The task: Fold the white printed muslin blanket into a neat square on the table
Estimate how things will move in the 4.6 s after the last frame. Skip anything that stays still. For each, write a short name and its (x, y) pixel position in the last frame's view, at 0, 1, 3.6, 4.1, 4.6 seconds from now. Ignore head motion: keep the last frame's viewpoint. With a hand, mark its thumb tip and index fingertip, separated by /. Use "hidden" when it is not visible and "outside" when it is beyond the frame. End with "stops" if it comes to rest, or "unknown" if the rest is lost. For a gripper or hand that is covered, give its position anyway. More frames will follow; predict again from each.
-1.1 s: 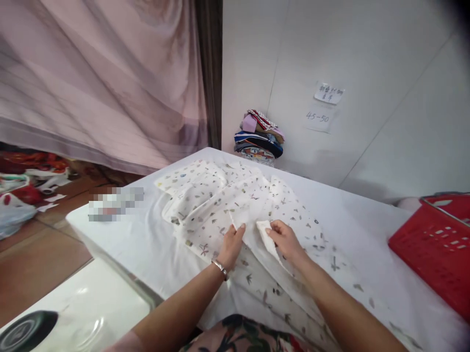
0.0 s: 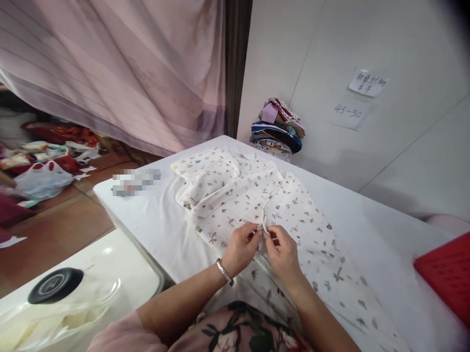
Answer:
white printed muslin blanket: (264, 210) (268, 207) (275, 230) (281, 233) (272, 235)
left hand: (262, 232)/(264, 238) (262, 231)/(264, 239) (297, 198)/(298, 200) (296, 183)/(296, 183) (239, 224)/(237, 225)
right hand: (267, 235)/(264, 232) (261, 243)/(258, 227) unknown

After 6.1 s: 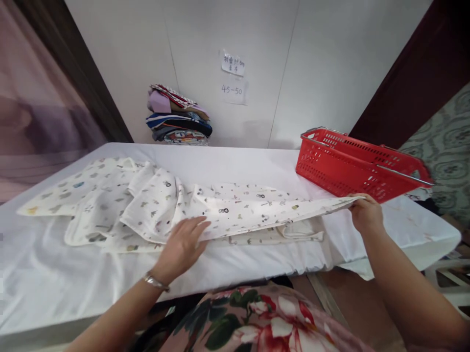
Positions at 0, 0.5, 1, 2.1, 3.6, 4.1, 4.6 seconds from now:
white printed muslin blanket: (198, 208) (198, 212) (197, 208) (202, 200) (208, 197) (212, 197) (221, 195)
left hand: (204, 238)/(209, 224) (215, 236)/(220, 233) (210, 231)/(218, 224) (211, 222)/(210, 221) (202, 210)/(202, 209) unknown
right hand: (352, 200)/(355, 197) (351, 199)/(354, 196) (348, 196)/(351, 194) (331, 189)/(332, 187) (326, 186)/(323, 179) (317, 181)/(317, 182) (308, 177)/(306, 178)

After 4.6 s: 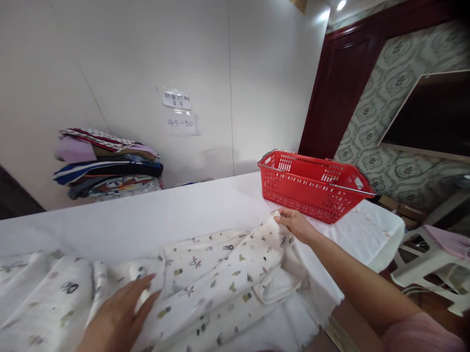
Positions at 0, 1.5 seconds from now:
white printed muslin blanket: (165, 288) (132, 310)
right hand: (275, 219)/(274, 218) (261, 241)/(253, 237)

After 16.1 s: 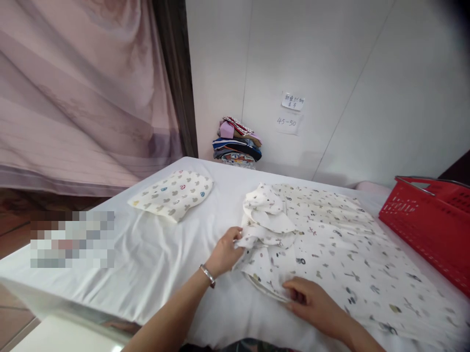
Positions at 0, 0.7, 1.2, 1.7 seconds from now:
white printed muslin blanket: (330, 249) (307, 247) (299, 238) (303, 235)
left hand: (240, 246)/(240, 240) (238, 247)/(245, 240) (228, 225)/(227, 230) (229, 224)/(231, 219)
right hand: (290, 300)/(284, 293) (274, 193)/(272, 191) (280, 194)/(281, 194) (241, 224)/(242, 217)

